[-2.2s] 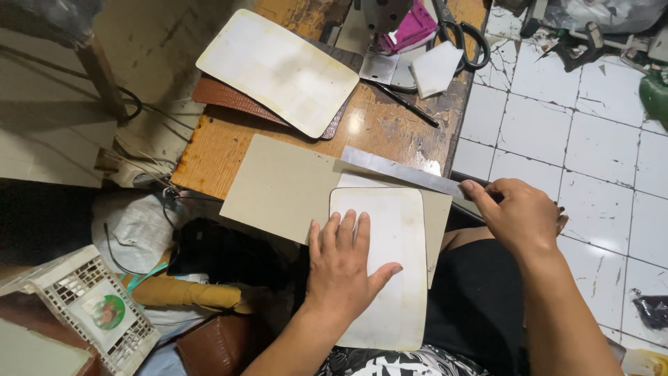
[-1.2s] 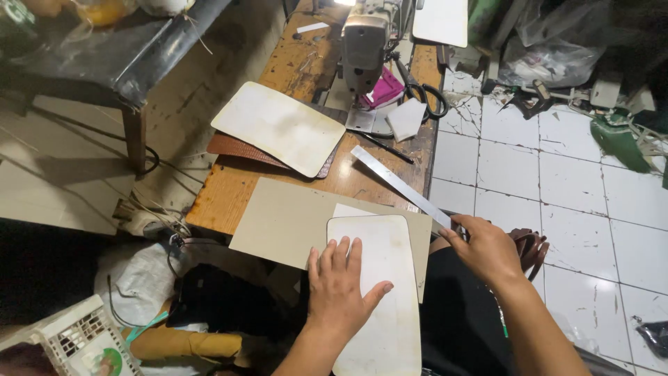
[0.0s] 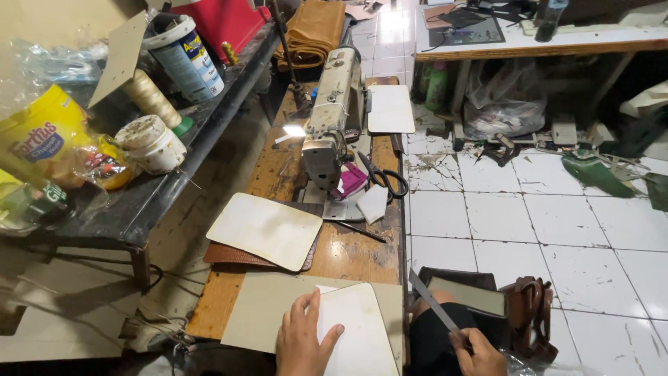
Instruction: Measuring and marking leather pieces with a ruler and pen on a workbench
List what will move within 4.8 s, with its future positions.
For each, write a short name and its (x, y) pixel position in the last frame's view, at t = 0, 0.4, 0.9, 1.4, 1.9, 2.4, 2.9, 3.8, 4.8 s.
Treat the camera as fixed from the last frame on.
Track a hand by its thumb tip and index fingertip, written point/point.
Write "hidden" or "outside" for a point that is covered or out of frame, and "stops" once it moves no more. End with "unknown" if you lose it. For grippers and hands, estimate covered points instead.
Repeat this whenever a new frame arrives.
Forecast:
steel ruler: (438, 310) (462, 312) (470, 265) (434, 269) (419, 287) (339, 288) (325, 288) stops
white rounded leather panel: (353, 336) (351, 348) (322, 322) (338, 337) (341, 343) (345, 371) outside (339, 371) (370, 375)
black pen: (363, 232) (363, 232) (363, 232) (363, 232) (363, 232) (363, 232) (363, 232) (366, 218) (350, 232)
left hand: (339, 326)/(315, 289) (329, 316)/(309, 304) (246, 315)/(247, 312) (237, 344)/(268, 336) (280, 345)/(287, 344) (277, 374)/(290, 364) outside outside/(289, 365) outside
right hand: (454, 336)/(459, 340) (452, 324)/(456, 336) (454, 300)/(455, 302) (427, 303)/(431, 308) (429, 308)/(435, 299) (372, 283)/(367, 266) (335, 259)/(326, 252) (376, 231)/(369, 230) (359, 238)/(350, 227)

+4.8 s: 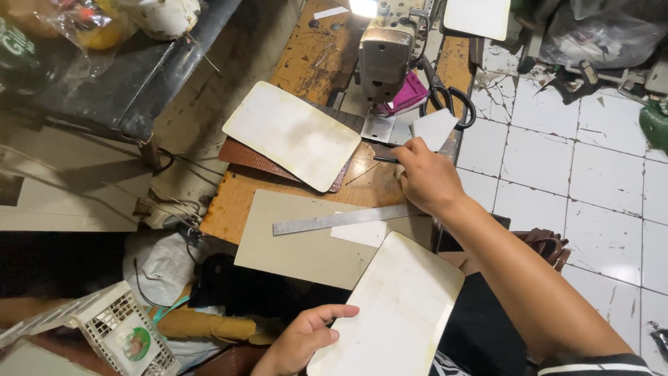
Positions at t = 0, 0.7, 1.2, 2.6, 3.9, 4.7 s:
steel ruler: (357, 217) (353, 216) (383, 192) (432, 238) stops
black pen: (397, 161) (388, 206) (433, 189) (478, 225) (463, 228) (466, 227)
left hand: (336, 338)/(357, 313) (340, 340)/(350, 304) (346, 343)/(355, 321) (369, 303)/(360, 265) (379, 296)/(356, 252) (380, 295)/(357, 253)
right hand: (406, 170)/(397, 154) (391, 221)/(390, 206) (434, 195)/(427, 195) (457, 235)/(469, 237) (448, 236)/(463, 239) (449, 237)/(466, 240)

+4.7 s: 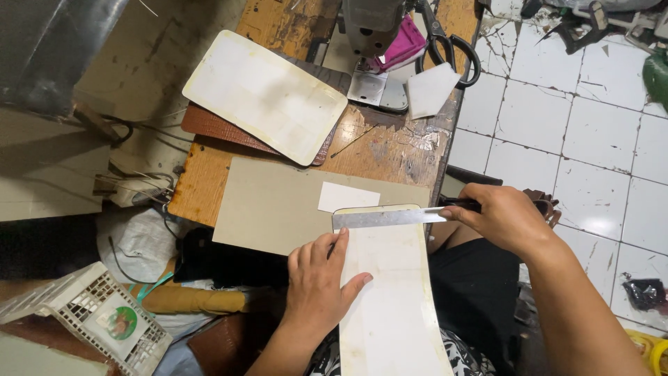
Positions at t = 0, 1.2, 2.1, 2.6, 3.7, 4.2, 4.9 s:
black pen: (464, 203) (521, 189) (420, 216) (417, 215) (416, 215) (416, 215) (428, 219)
right hand: (444, 213)/(463, 215) (513, 164)/(478, 175) (385, 214)/(385, 214) (383, 214)/(389, 217) (384, 214)/(389, 216) (382, 214)/(388, 216) (400, 205)/(398, 198)

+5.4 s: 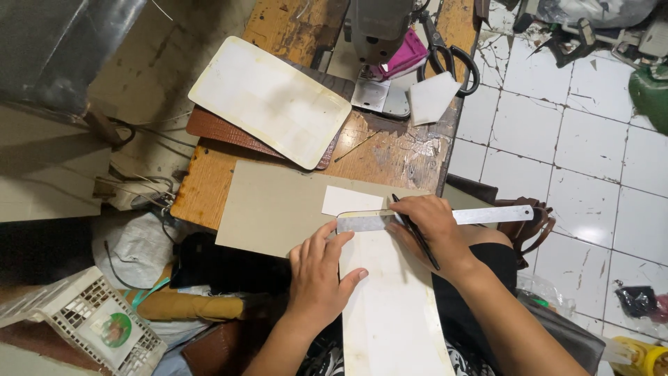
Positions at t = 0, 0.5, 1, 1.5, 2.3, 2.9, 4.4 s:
steel ruler: (434, 218) (430, 219) (429, 224) (470, 180) (411, 222) (401, 222) (391, 209)
white rounded leather panel: (390, 298) (388, 296) (386, 298) (357, 282) (275, 230) (269, 190) (261, 100)
black pen: (415, 232) (466, 210) (500, 216) (532, 210) (476, 226) (481, 237) hidden
left hand: (364, 273)/(350, 236) (347, 281)/(335, 253) (349, 299)/(352, 287) (320, 298)/(319, 270) (277, 295)/(264, 255) (245, 235)/(234, 200) (328, 228)/(315, 196)
right hand: (390, 226)/(390, 208) (437, 194)/(450, 186) (457, 192)/(472, 201) (499, 180)/(503, 189) (440, 216)/(453, 203) (447, 221)/(456, 208) (507, 273)/(516, 263)

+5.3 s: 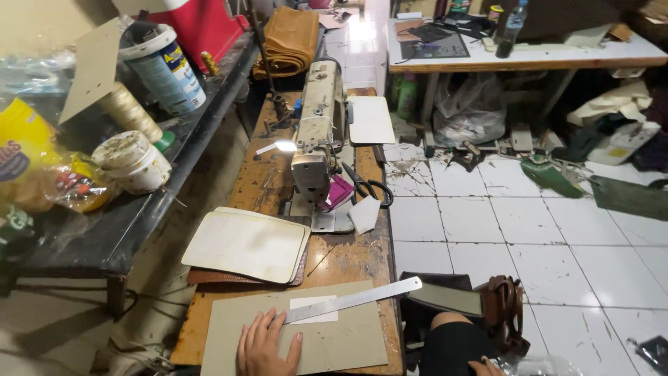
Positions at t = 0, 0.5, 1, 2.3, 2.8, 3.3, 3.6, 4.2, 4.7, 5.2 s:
steel ruler: (355, 299) (354, 291) (354, 293) hidden hidden (358, 306) (341, 310) (351, 294) (352, 295) (378, 300)
white rounded leather panel: (371, 119) (371, 119) (371, 119) (371, 119) (367, 109) (422, 133) (442, 247) (288, 355) (282, 372) (289, 372)
black pen: hidden hidden hidden (401, 134) (410, 123) (509, 148) (572, 264) (377, 349) (384, 293) (403, 289)
left hand: (298, 335)/(284, 314) (303, 332)/(289, 309) (305, 325)/(299, 310) unknown

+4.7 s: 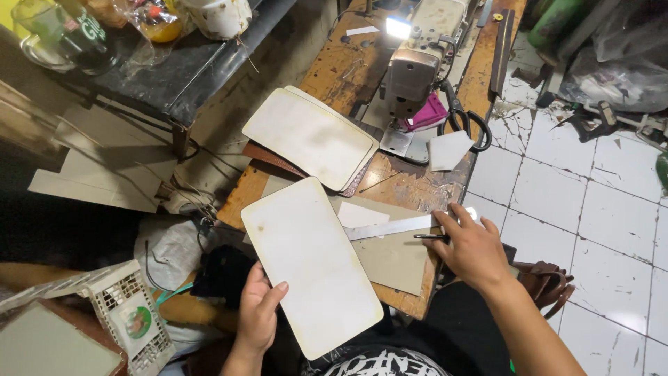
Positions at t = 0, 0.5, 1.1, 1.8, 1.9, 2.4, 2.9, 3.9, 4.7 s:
steel ruler: (402, 226) (428, 241) (491, 223) (409, 228) stops
white rounded leather panel: (311, 266) (319, 270) (373, 299) stops
black pen: (436, 237) (459, 241) (559, 251) (470, 219) (467, 218) (462, 215) (460, 215) (461, 218) (457, 223)
left hand: (285, 284)/(279, 259) (291, 288)/(286, 261) (343, 291)/(333, 258) (379, 293)/(358, 247) (383, 293)/(359, 247) (385, 289)/(359, 245) stops
right hand: (428, 242)/(437, 210) (474, 243)/(462, 237) (534, 242)/(544, 250) (450, 225)/(468, 228) (449, 224)/(467, 226) (446, 223)/(464, 226) (444, 222)/(463, 225) (446, 226)/(464, 224) (448, 230)/(460, 224)

